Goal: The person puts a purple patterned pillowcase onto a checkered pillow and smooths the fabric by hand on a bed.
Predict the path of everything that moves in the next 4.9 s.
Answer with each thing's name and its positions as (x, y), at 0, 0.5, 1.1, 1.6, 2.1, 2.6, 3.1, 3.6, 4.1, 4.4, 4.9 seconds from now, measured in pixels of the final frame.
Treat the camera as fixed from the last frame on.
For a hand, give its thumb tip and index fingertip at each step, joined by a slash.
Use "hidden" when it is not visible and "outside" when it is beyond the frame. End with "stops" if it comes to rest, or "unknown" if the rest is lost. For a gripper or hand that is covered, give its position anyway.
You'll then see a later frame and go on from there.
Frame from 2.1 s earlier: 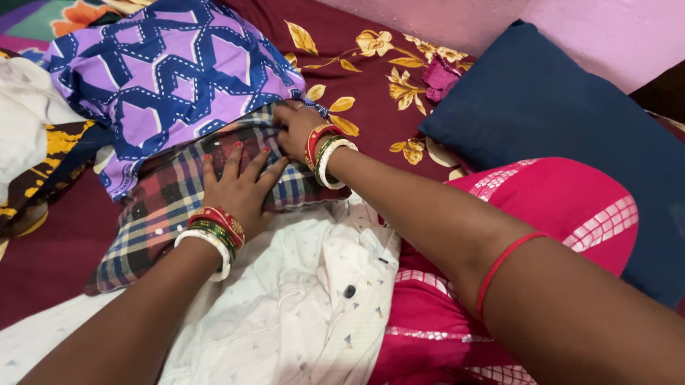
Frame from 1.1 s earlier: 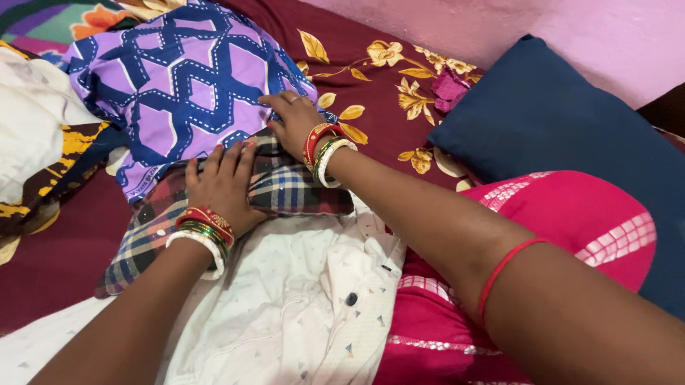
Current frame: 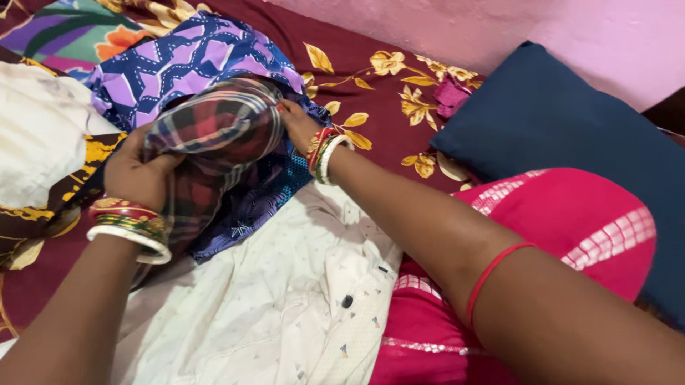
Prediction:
purple patterned pillowcase: (193, 66) (186, 78) (193, 73) (200, 74) (183, 78) (317, 83) (303, 83) (286, 70) (262, 64) (234, 60) (248, 60)
checkered pillow: (209, 155) (216, 167) (217, 163) (224, 164) (250, 156) (215, 201) (185, 180) (169, 171) (153, 180) (136, 182) (153, 182)
left hand: (180, 154)/(166, 126) (201, 181)/(192, 149) (190, 181)/(176, 146) (203, 184)/(188, 145) (235, 157)/(226, 129) (194, 154)/(115, 76) (123, 110)/(84, 92) (55, 117)/(27, 109) (32, 137)/(8, 124) (8, 143)/outside (76, 117)/(31, 106)
right hand: (276, 107)/(274, 102) (285, 117)/(286, 125) (294, 138)/(294, 128) (283, 125)/(263, 136) (312, 63)/(267, 79) (211, 99)/(198, 82) (236, 100)/(251, 56) (262, 107)/(286, 75) (264, 106)/(267, 101) (220, 117)/(225, 113) (194, 113)/(178, 76)

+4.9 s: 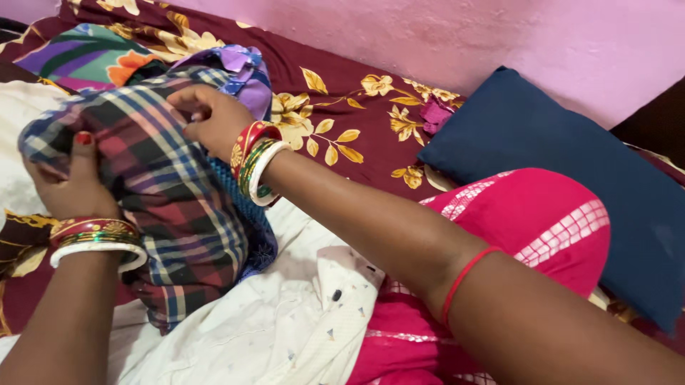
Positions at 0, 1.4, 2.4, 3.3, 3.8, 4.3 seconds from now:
purple patterned pillowcase: (241, 88) (267, 102) (199, 117) (138, 147) (138, 158) (116, 168)
checkered pillow: (155, 187) (197, 196) (153, 231) (127, 271) (135, 301) (135, 301)
left hand: (90, 135)/(51, 125) (183, 172)/(96, 141) (128, 148)/(9, 149) (50, 228)/outside (120, 185)/(111, 171) (5, 229)/(0, 204)
right hand: (192, 132)/(180, 101) (232, 151)/(216, 129) (215, 190)/(239, 133) (176, 246)/(156, 203) (143, 246)/(120, 241) (152, 267)/(121, 251)

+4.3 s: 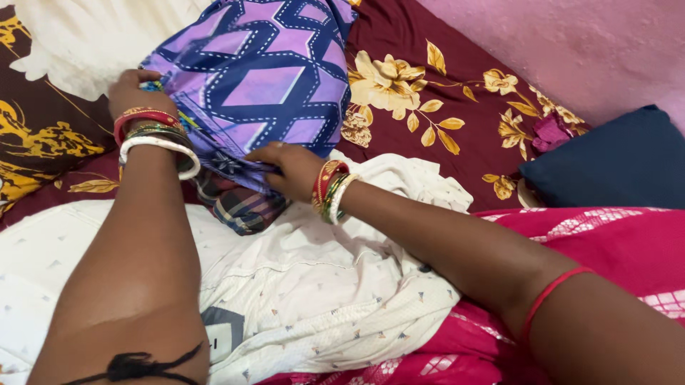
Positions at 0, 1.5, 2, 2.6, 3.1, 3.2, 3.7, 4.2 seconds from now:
purple patterned pillowcase: (257, 80) (360, 117) (360, 129) (376, 112) (368, 125) (363, 133) (353, 142) (356, 136)
checkered pillow: (238, 201) (359, 226) (350, 242) (369, 240) stops
left hand: (157, 103)/(158, 80) (297, 102)/(275, 103) (312, 164)/(304, 145) (323, 151)/(325, 141) (369, 223)/(329, 206) (368, 225)/(328, 205) (325, 105)/(313, 103) (297, 98)/(281, 98)
right hand: (263, 178)/(243, 155) (413, 60)/(413, 49) (378, 144)/(385, 109) (381, 165)/(369, 146) (383, 174)/(383, 167) (380, 130)/(377, 131) (351, 130)/(359, 105) (388, 98)/(390, 90)

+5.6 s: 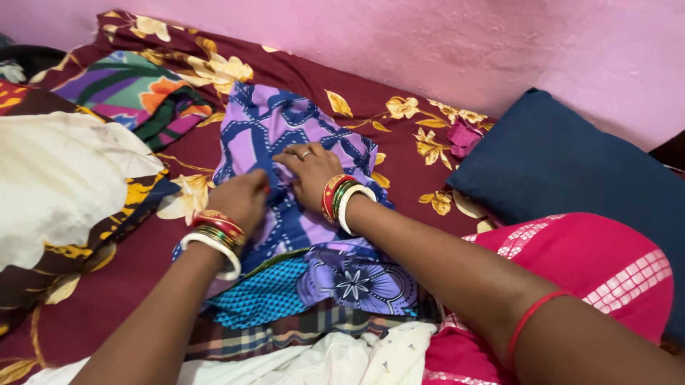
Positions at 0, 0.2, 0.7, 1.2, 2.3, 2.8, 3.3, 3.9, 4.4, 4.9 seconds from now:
purple patterned pillowcase: (294, 209) (289, 188) (290, 201) (281, 215) (282, 219) (284, 208) (278, 205) (281, 225) stops
checkered pillow: (310, 326) (310, 326) (310, 349) (290, 334) (251, 357) (253, 373) (247, 351) (247, 345) (284, 343) (279, 347)
left hand: (259, 184)/(259, 180) (300, 221)/(300, 208) (317, 254)/(312, 253) (253, 196)/(250, 203) (261, 192)/(252, 186) (305, 238)/(291, 238) (284, 221)/(270, 232) (265, 206)/(248, 187) (215, 189)/(218, 165) (227, 206)/(227, 206)
right hand: (296, 178)/(278, 158) (301, 192)/(297, 190) (311, 161)/(335, 123) (323, 167)/(340, 154) (272, 181)/(281, 178) (288, 122)/(335, 78) (320, 114)/(322, 116) (279, 200)/(313, 155) (293, 194)/(323, 159) (288, 168)/(311, 139)

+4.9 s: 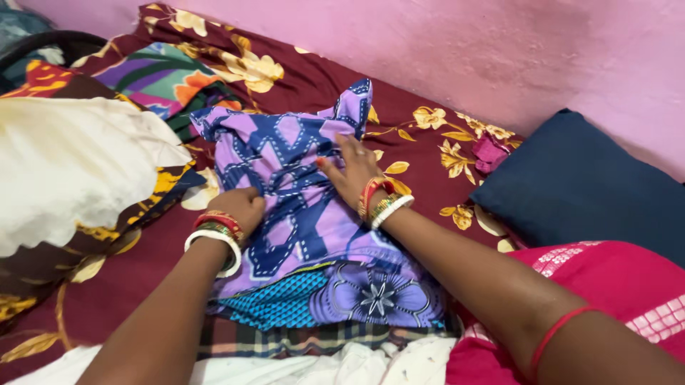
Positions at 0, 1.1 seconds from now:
left hand: (257, 197)/(256, 197) (233, 151)/(220, 151)
right hand: (319, 163)/(342, 135) (283, 214)/(296, 209)

